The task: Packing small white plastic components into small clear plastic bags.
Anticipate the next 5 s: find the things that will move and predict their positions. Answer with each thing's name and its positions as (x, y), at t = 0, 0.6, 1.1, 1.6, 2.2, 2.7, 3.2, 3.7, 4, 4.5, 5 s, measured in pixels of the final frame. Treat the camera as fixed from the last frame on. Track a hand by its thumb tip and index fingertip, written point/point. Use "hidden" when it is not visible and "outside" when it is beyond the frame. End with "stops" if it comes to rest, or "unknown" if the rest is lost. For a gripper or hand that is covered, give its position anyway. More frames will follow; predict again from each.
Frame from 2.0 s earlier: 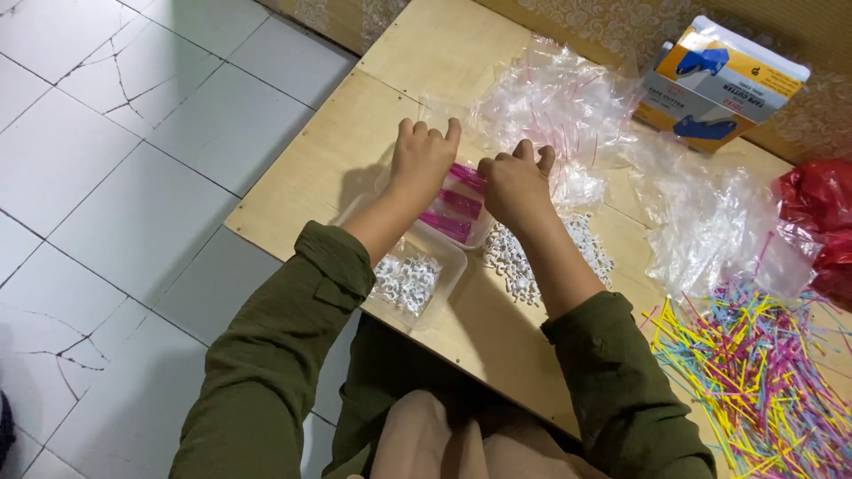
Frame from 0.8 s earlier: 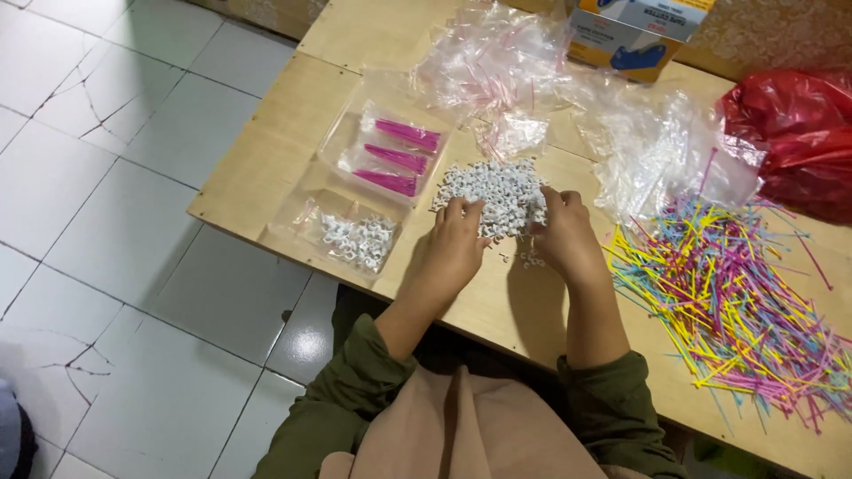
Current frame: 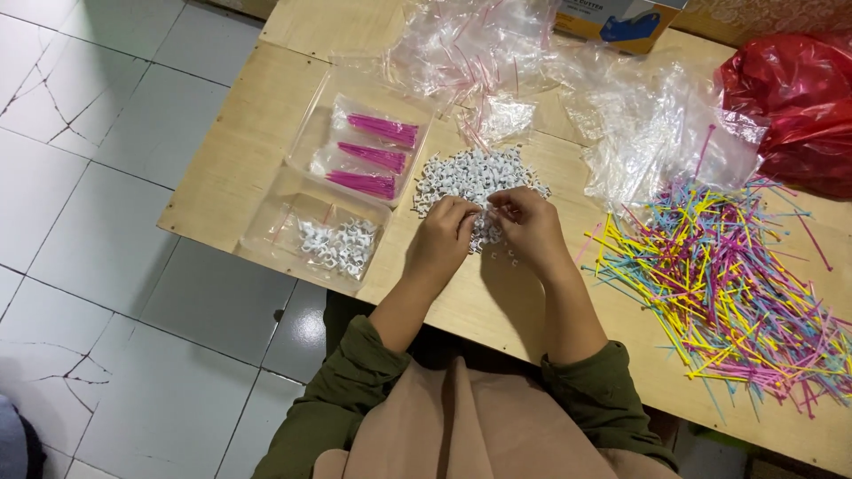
left hand: (472, 218)/(477, 213) (493, 243)/(490, 237) (478, 289)/(481, 280) (474, 256)/(476, 235) (490, 279)/(493, 269) (488, 283)/(489, 276) (480, 247)/(487, 235) (495, 291)/(496, 283) (480, 262)/(484, 253) (473, 245)/(482, 235) (493, 289)/(494, 283)
right hand: (495, 217)/(490, 198) (494, 228)/(498, 209) (492, 291)/(490, 285) (496, 246)/(499, 233) (494, 275)/(496, 272) (504, 274)/(504, 273) (496, 244)/(497, 242) (507, 285)/(504, 286) (503, 264)/(501, 259) (491, 236)/(493, 236) (513, 286)/(506, 287)

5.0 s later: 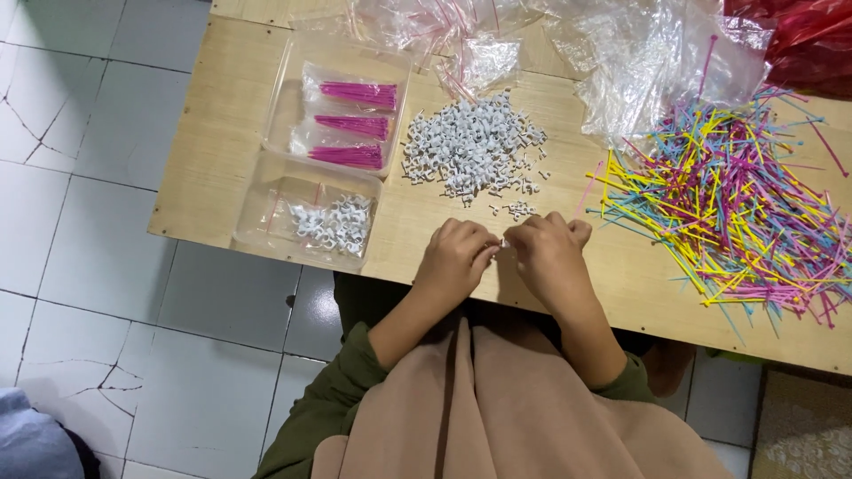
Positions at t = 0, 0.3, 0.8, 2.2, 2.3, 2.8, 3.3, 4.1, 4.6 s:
left hand: (496, 250)/(496, 243) (469, 221)/(465, 210) (467, 213)/(463, 198) (497, 249)/(495, 240) (496, 245)/(495, 236) (491, 214)/(492, 204) (490, 205)/(491, 192) (502, 218)/(502, 210) (501, 202)/(501, 187)
right hand: (515, 244)/(509, 246) (499, 222)/(489, 217) (481, 201)/(473, 187) (504, 236)/(501, 234) (508, 240)/(506, 235) (503, 198)/(498, 192) (503, 197)/(505, 192) (513, 210)/(511, 199) (510, 192)/(511, 182)

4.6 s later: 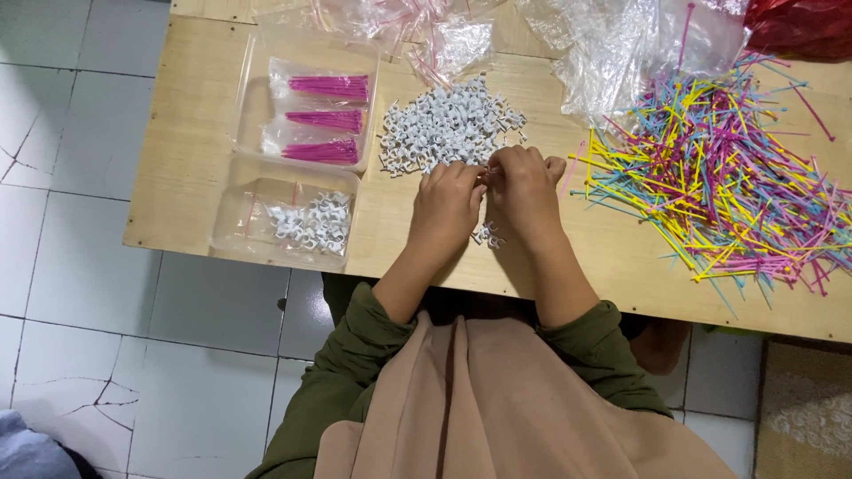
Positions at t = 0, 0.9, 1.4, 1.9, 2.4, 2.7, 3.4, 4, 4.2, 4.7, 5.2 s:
left hand: (483, 190)/(482, 175) (484, 191)/(485, 180) (487, 192)/(485, 185) (486, 176)/(485, 167) (505, 182)/(500, 173) (499, 214)/(496, 212) (487, 194)/(485, 189) (498, 235)/(496, 216) (489, 243)/(494, 232) (494, 217)/(490, 208) (504, 213)/(502, 191)
right hand: (493, 179)/(492, 169) (492, 181)/(495, 179) (510, 173)/(505, 165) (499, 162)/(500, 155) (507, 168)/(508, 165) (503, 206)/(499, 197) (491, 180)/(492, 172) (499, 220)/(496, 206) (496, 234)/(499, 223) (528, 193)/(533, 192) (525, 186)/(531, 186)

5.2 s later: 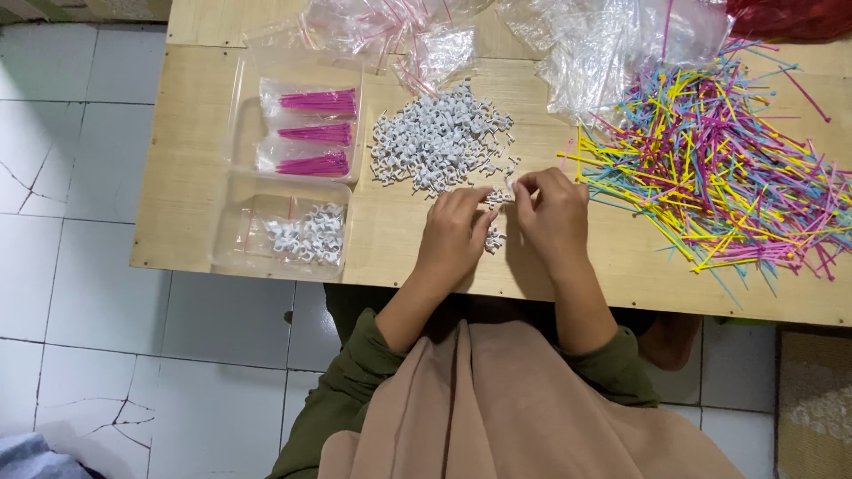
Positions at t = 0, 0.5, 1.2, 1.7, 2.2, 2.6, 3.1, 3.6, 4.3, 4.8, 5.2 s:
left hand: (495, 215)/(491, 193) (487, 229)/(485, 223) (485, 201)/(482, 176) (474, 249)/(478, 236) (456, 224)/(454, 218) (451, 192)/(452, 180) (455, 192)/(457, 177) (471, 233)/(479, 228) (469, 184)/(476, 177) (482, 223)/(483, 219) (453, 216)/(454, 207)
right hand: (515, 187)/(521, 187) (508, 213)/(508, 212) (493, 171)/(498, 170) (470, 237)/(478, 225) (490, 206)/(490, 204) (471, 176)/(468, 170) (465, 175)/(469, 171) (482, 236)/(483, 230) (489, 179)/(494, 178) (488, 219)/(490, 218) (484, 205)/(482, 204)

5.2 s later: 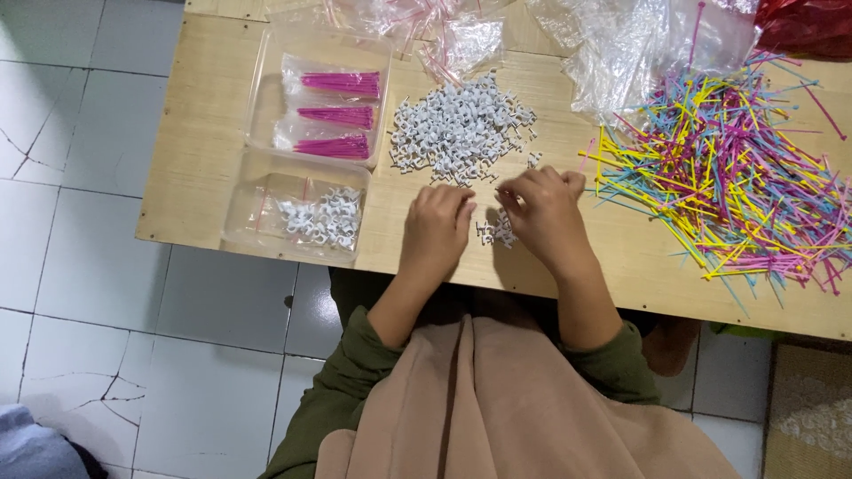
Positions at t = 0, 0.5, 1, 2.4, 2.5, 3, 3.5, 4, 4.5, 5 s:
left hand: (472, 207)/(472, 198) (464, 191)/(464, 178) (487, 231)/(484, 223) (488, 257)/(485, 209) (490, 258)/(488, 207) (501, 256)/(503, 215) (508, 213)/(508, 189) (486, 162)/(486, 148) (489, 171)/(488, 153) (495, 212)/(497, 208)
right hand: (503, 198)/(501, 197) (479, 175)/(479, 171) (505, 226)/(498, 223) (523, 231)/(509, 215) (518, 249)/(520, 212) (514, 259)/(510, 219) (522, 208)/(507, 198) (527, 190)/(505, 184) (538, 195)/(509, 190) (528, 212)/(507, 212)

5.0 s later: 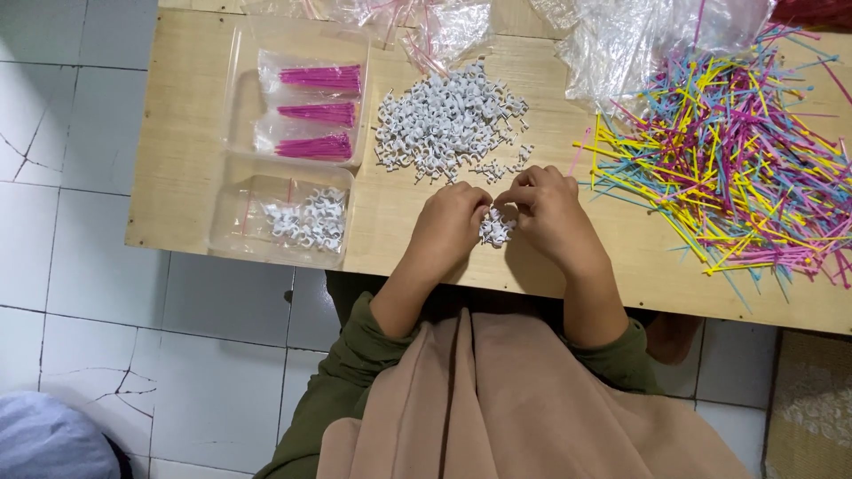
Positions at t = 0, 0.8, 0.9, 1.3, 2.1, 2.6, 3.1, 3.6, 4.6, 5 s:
small clear zip bag: hidden (459, 27) (459, 27) (451, 13) (470, 39) (504, 132) (463, 58) (506, 150) (476, 314) (497, 328)
left hand: (486, 209)/(489, 204) (491, 159)/(490, 138) (485, 128)/(478, 109) (446, 89)/(440, 46) (474, 53)/(439, 41) (478, 127)/(490, 108) (425, 59)/(430, 43) (505, 127)/(512, 121) (494, 269)/(487, 284) (472, 327)/(484, 313)
right hand: (520, 208)/(498, 209) (516, 172)/(502, 165) (512, 145)/(498, 140) (483, 62)/(465, 48) (506, 50)/(506, 47) (503, 174)/(503, 163) (481, 160)/(478, 135) (561, 166)/(570, 131) (505, 322)/(501, 317) (528, 322)/(525, 319)

